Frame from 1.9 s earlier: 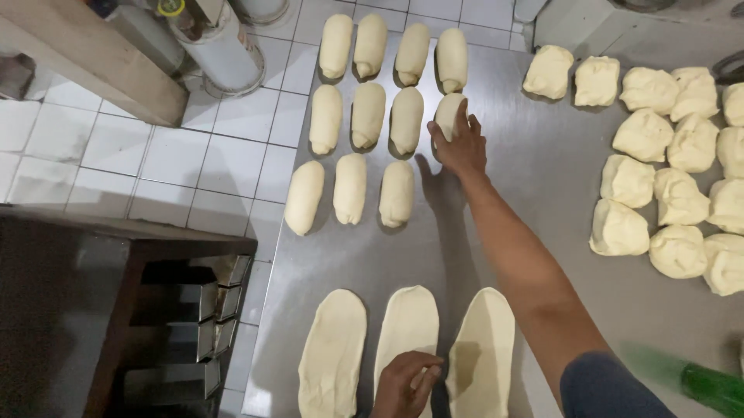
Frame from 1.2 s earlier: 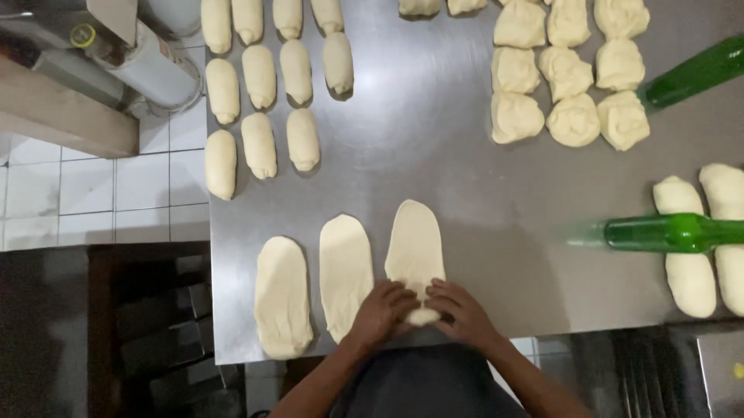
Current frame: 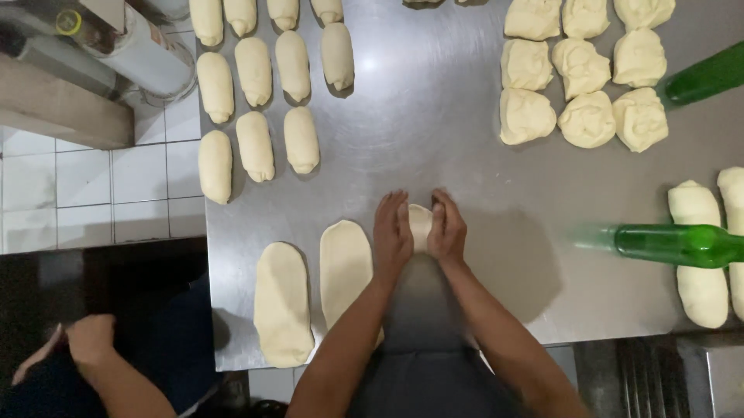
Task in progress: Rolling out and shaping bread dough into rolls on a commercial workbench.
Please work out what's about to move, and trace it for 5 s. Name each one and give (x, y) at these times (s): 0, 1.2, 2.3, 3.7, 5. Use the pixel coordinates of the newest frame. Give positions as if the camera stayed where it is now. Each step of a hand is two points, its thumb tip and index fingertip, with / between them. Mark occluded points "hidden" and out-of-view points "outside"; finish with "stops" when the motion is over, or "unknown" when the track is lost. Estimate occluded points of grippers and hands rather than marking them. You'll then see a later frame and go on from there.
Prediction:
pale dough piece: (420, 226) (400, 194) (348, 115) stops
pale dough piece: (346, 279) (346, 279) (354, 287) (361, 224) (327, 203)
left hand: (403, 205)/(402, 191) (375, 189)/(378, 178) (378, 368)/(373, 312) (365, 240)/(358, 220) (312, 213)/(305, 190)
right hand: (438, 206)/(439, 191) (405, 212)/(395, 177) (369, 273)/(377, 230) (379, 233)/(381, 214) (338, 227)/(321, 189)

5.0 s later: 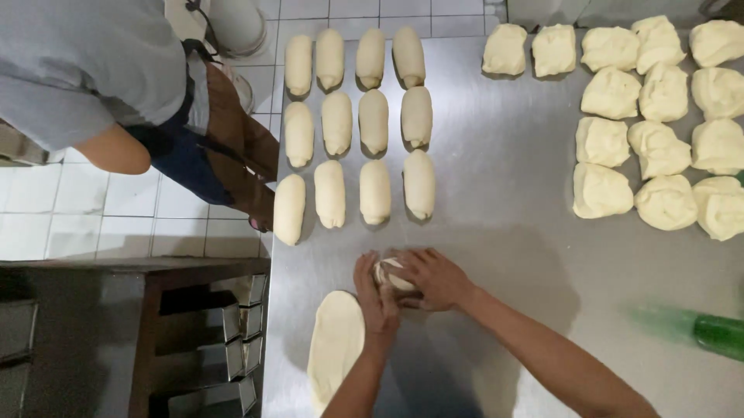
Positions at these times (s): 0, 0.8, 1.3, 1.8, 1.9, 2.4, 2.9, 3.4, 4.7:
pale dough piece: (395, 275) outside (445, 88) stops
pale dough piece: (336, 348) (336, 348) (336, 348) (373, 348) (369, 347) (343, 350) (342, 334) (338, 331) (316, 298)
left hand: (383, 286)/(373, 257) (419, 287)/(386, 262) (444, 264)/(413, 245) (368, 387)/(362, 370) (364, 406)/(360, 378) (350, 403)/(351, 375) (352, 390)/(342, 352) (318, 323)/(325, 307) (294, 305)/(285, 285)
right hand: (400, 299)/(390, 260) (461, 15)/outside (488, 129)/(498, 117) (408, 346)/(403, 338) (391, 372)/(380, 364) (355, 395)/(353, 373) (358, 369)/(366, 347) (372, 315)/(369, 302) (322, 311)/(310, 280)

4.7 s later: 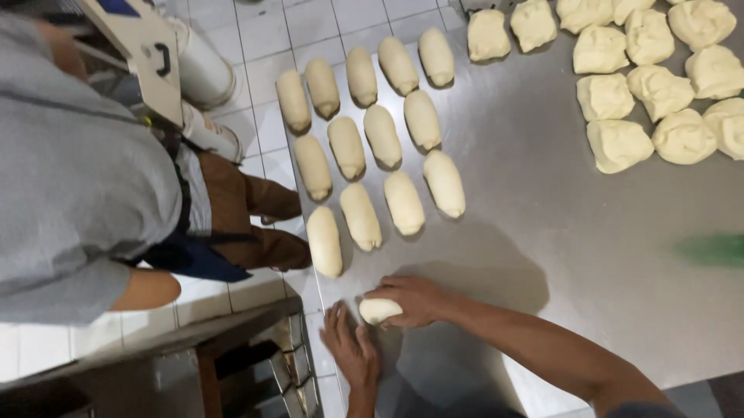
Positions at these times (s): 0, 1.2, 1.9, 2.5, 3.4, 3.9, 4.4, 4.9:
pale dough piece: (380, 310) (464, 184) stops
green glass bottle: hidden outside (490, 281) (355, 415) outside (421, 374) (399, 341) (379, 305)
pale dough lump: (618, 145) (618, 145) (618, 145) (579, 176) (418, 388) (400, 371) (382, 379) (386, 366)
left hand: (360, 324)/(344, 307) (425, 274)/(412, 258) (505, 288)/(475, 254) (388, 398)/(350, 375) outside/(354, 389) (400, 389)/(389, 354) (379, 358)/(355, 328) (361, 268)/(329, 243)
right hand: (389, 322)/(367, 295) outside (554, 226)/(563, 178) (612, 162)/(588, 155) outside/(398, 388) (410, 383)/(404, 362) (390, 369)/(381, 349) (377, 275)/(383, 273)

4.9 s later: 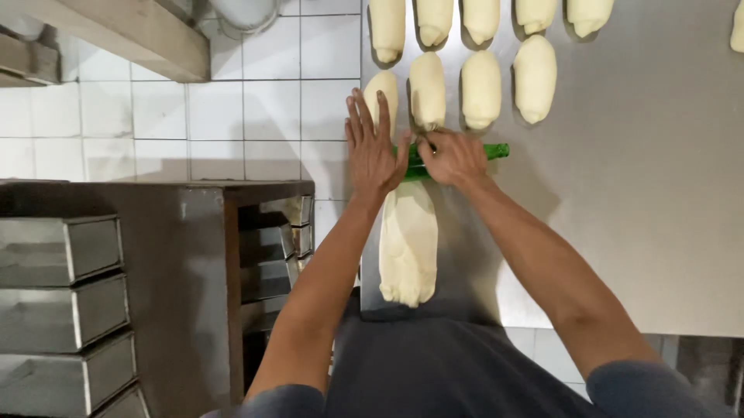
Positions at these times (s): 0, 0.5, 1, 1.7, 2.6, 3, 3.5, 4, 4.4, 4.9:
green glass bottle: (439, 159) (441, 280) (440, 300) (429, 167) (443, 231) (436, 151) (405, 211) (379, 263) (373, 305) (497, 252)
pale dough lump: (408, 238) (419, 244) (416, 249) (398, 251) (411, 247) (393, 227) stops
pale dough lump: outside outside outside outside outside outside outside (632, 39) (576, 272) (498, 272)
left hand: (408, 130)/(378, 93) (416, 259)/(392, 226) (412, 310)/(402, 280) (394, 128)/(348, 97) (424, 255)/(405, 221) (420, 180)/(399, 138) unknown
right hand: (422, 143)/(426, 144) (428, 293)/(429, 263) (436, 321)/(445, 279) (412, 148)/(422, 153) (437, 255)/(443, 219) (474, 89)/(478, 73) outside (683, 33)/(628, 11) (606, 272)/(594, 234) (527, 294)/(535, 274)

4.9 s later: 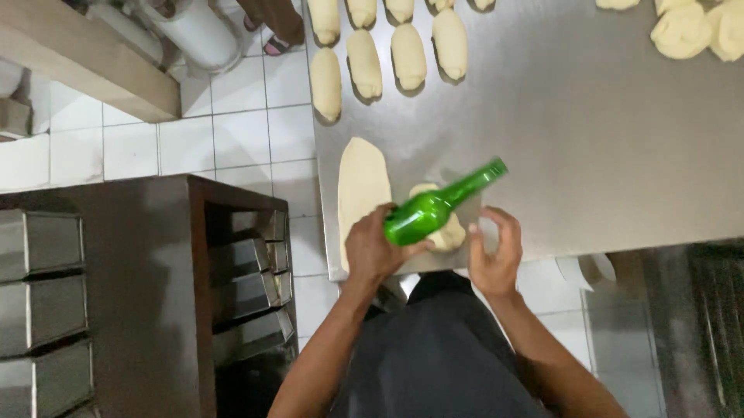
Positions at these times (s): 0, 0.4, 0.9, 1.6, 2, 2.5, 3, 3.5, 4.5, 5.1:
green glass bottle: (438, 206) (457, 194) (449, 162) (438, 129) (451, 202) (448, 235) (413, 114) (433, 156) (437, 139) (441, 121)
pale dough lump: (439, 221) (427, 203) (424, 194) (418, 201) (415, 192) (419, 195) (409, 201) (414, 214) (409, 227) (401, 206)
left hand: (429, 251)/(397, 212) (431, 197)/(427, 170) (430, 178)/(420, 149) (413, 108)/(401, 126) (419, 191)/(399, 171) (421, 249)/(407, 224) (376, 106)/(367, 101) (396, 125)/(383, 134) (426, 163)/(406, 118) (436, 145)/(407, 116)
right hand: (468, 238)/(471, 217) (446, 189)/(443, 177) (439, 170)/(434, 151) (421, 113)/(425, 116) (427, 206)/(430, 186) (433, 258)/(433, 218) (395, 112)/(393, 102) (416, 150)/(421, 150) (424, 128)/(425, 110) outside

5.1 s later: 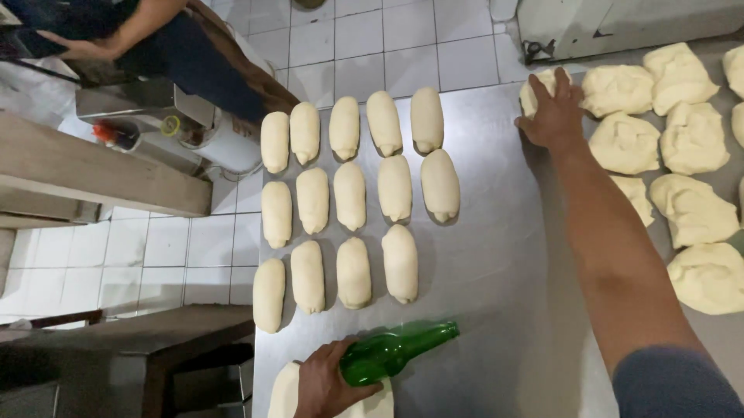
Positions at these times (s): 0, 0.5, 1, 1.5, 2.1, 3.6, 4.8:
green glass bottle: (393, 349) (310, 392) outside outside (459, 381) outside outside
pale dough lump: (543, 93) (573, 177) outside outside outside outside outside
pale dough lump: (634, 197) (634, 197) (634, 197) (634, 197) (634, 197) (634, 197) (586, 374)
left hand: (377, 387)/(357, 336) outside/(316, 389) outside outside (431, 341)/(418, 340) outside/(394, 409) outside
right hand: (520, 123)/(533, 77) (611, 176)/(586, 153) outside outside (451, 341)/(459, 350) outside/(419, 405) (626, 405)/(574, 362)

